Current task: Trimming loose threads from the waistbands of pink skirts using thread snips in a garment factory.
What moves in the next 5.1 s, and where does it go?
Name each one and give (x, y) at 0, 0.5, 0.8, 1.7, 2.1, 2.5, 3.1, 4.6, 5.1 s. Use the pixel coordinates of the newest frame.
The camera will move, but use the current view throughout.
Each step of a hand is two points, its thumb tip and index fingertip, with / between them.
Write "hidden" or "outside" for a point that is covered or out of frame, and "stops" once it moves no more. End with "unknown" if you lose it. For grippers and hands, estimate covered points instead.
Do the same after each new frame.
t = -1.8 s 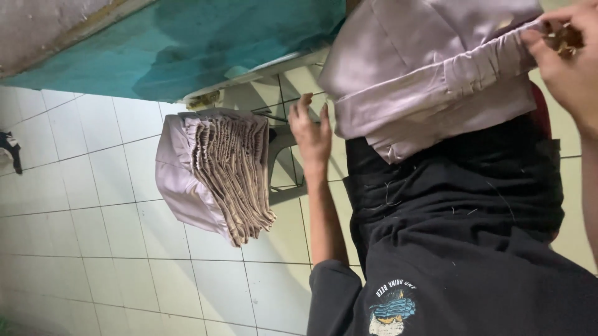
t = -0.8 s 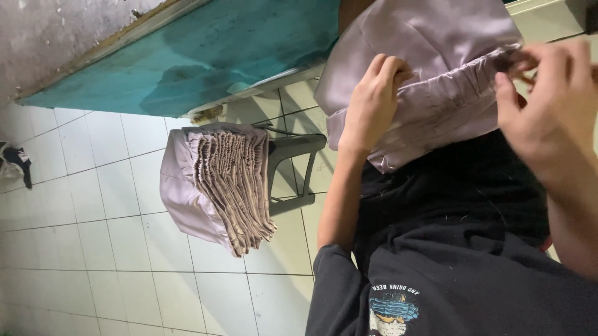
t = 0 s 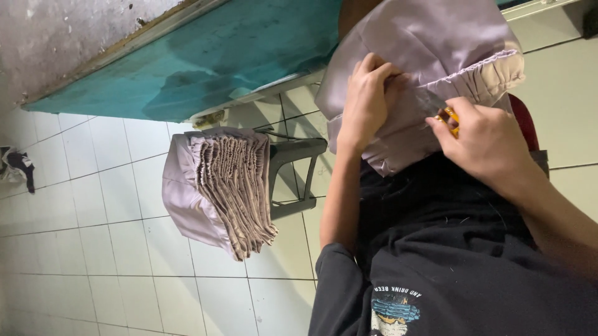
yellow-handled thread snips: (441, 110) (418, 103) (427, 102) (435, 94) (434, 91) (487, 68) (554, 44) hidden hidden
left hand: (405, 76)/(400, 77) (399, 79)/(394, 82) (388, 68)/(385, 68) (414, 78)/(412, 74) (414, 85)/(413, 86) (317, 94)/(308, 72) (324, 114)/(319, 112) (340, 175)/(341, 179) (314, 136)/(308, 138)
right hand: (431, 122)/(449, 110) (412, 108)/(427, 108) (416, 110)/(432, 107) (430, 108)/(456, 110) (428, 102)/(454, 107) (480, 83)/(497, 75) (525, 32)/(532, 30) unknown

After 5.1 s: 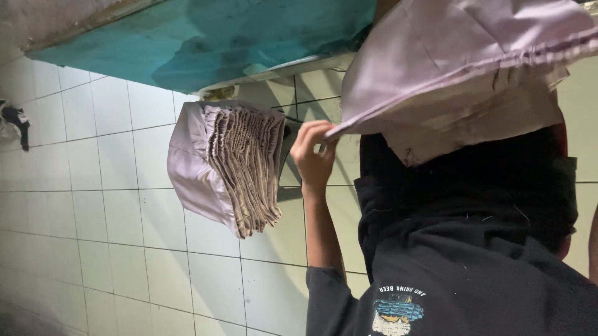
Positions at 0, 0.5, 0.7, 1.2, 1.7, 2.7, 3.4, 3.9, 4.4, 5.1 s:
pink satin skirt: (462, 70) (462, 80) (452, 81) (457, 83) (458, 85) stops
yellow-handled thread snips: hidden hidden (542, 93) (548, 90) (487, 135) (456, 130) (454, 131) (476, 122) (463, 127) (494, 112)
left hand: (341, 126)/(336, 127) (374, 103)/(366, 99) (450, 136)/(447, 127) (461, 127)/(455, 126) (448, 143)/(441, 143) (443, 145)/(438, 143) (444, 143)/(438, 143) (371, 143)/(360, 132) (439, 142)/(435, 126) (456, 138)/(454, 128)

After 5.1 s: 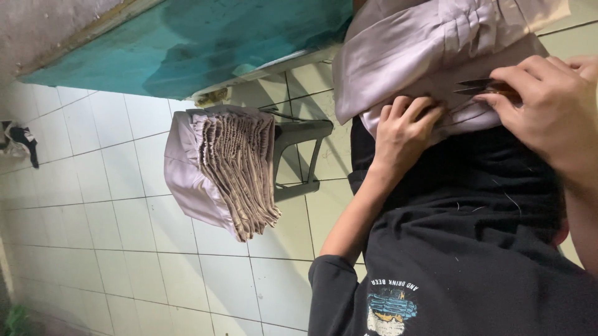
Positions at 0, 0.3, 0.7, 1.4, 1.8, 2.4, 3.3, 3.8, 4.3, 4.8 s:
yellow-handled thread snips: (481, 87) (480, 89) (462, 99) (446, 112) (435, 114) (482, 94) (527, 88) (510, 84) (478, 48) (470, 42)
left hand: (444, 118)/(441, 108) (431, 106)/(436, 105) (432, 119)/(430, 116) (424, 121)/(422, 120) (425, 121)/(423, 119) (413, 171)/(416, 171) (367, 119)/(371, 118) (350, 91)/(353, 90) (381, 84)/(373, 73) (423, 62)/(416, 55)
right hand: (474, 94)/(496, 79) (472, 97)/(492, 79) (465, 101)/(485, 93) (452, 111)/(467, 99) (439, 114)/(455, 105) (473, 112)/(486, 75) (538, 80)/(515, 61) (506, 75)/(488, 57) (478, 37)/(468, 27) (478, 33)/(466, 27)

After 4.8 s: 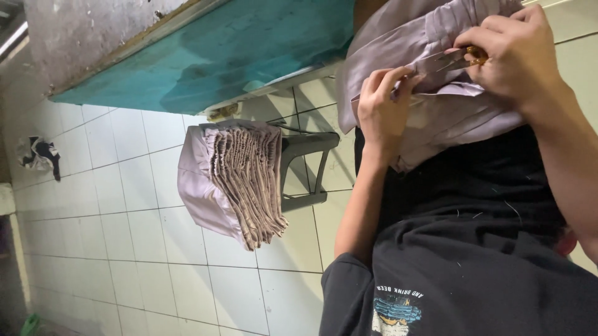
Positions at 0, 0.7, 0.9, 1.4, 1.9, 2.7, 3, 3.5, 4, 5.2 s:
yellow-handled thread snips: (462, 58) (433, 86) (421, 86) (475, 53) (522, 79) (532, 37) (552, 67) (527, 72) (508, 61) (444, 111)
left hand: (417, 77)/(410, 71) (400, 76)/(397, 77) (400, 77)/(399, 79) (311, 92)/(316, 95) (385, 116)/(387, 102) (378, 112)/(357, 92) (405, 140)/(395, 129) (380, 114)/(378, 118) (440, 102)/(439, 88) (410, 95)/(410, 93)
right hand: (470, 50)/(457, 44) (431, 92)/(449, 75) (422, 93)/(437, 77) (474, 68)/(488, 55) (488, 91)/(488, 67) (495, 35)/(516, 15) (498, 78)/(524, 76) (488, 74)/(504, 69) (490, 58)/(498, 54) (439, 118)/(462, 113)

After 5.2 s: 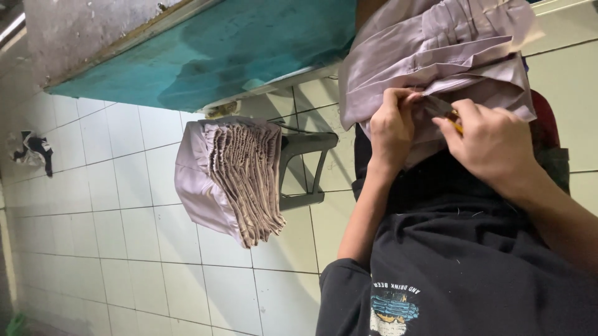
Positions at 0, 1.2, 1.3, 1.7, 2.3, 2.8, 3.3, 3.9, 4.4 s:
yellow-handled thread snips: (445, 112) (482, 59) (485, 60) (492, 74) (462, 134) (476, 110) (545, 90) (532, 39) (529, 43)
left hand: (412, 96)/(412, 94) (394, 142)/(378, 121) (434, 135)/(428, 116) (443, 123)/(444, 120) (431, 122)/(427, 120) (401, 123)/(398, 122) (376, 127)/(376, 127) (334, 106)/(336, 105) (444, 78)/(426, 71)
right hand: (439, 119)/(462, 115) (472, 66)/(480, 56) (475, 66)/(483, 57) (480, 80)/(489, 65) (456, 142)/(481, 136) (480, 117)/(497, 113) (531, 94)/(527, 88) (492, 47)/(520, 50) (489, 52)/(516, 49)

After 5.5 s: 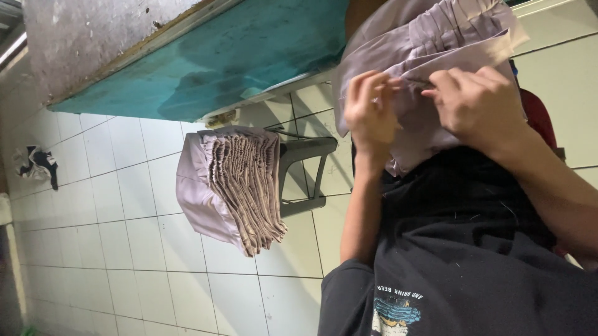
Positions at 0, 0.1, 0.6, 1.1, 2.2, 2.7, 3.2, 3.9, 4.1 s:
yellow-handled thread snips: (471, 64) (465, 67) (537, 48) hidden (554, 5) outside (582, 12) hidden hidden
left hand: (381, 84)/(384, 79) (331, 90)/(311, 83) (365, 127)/(359, 116) (356, 126)/(343, 116) (339, 85)/(336, 63) (367, 71)/(351, 52) (380, 130)/(378, 124) (409, 190)/(406, 172) (405, 179)/(401, 167)
right hand: (424, 87)/(442, 85) (466, 76)/(471, 57) (510, 51)/(507, 44) (526, 58)/(531, 47) (507, 5)/outside (494, 8)/outside (513, 38)/outside (536, 38)/(525, 30) (524, 38)/(520, 7)

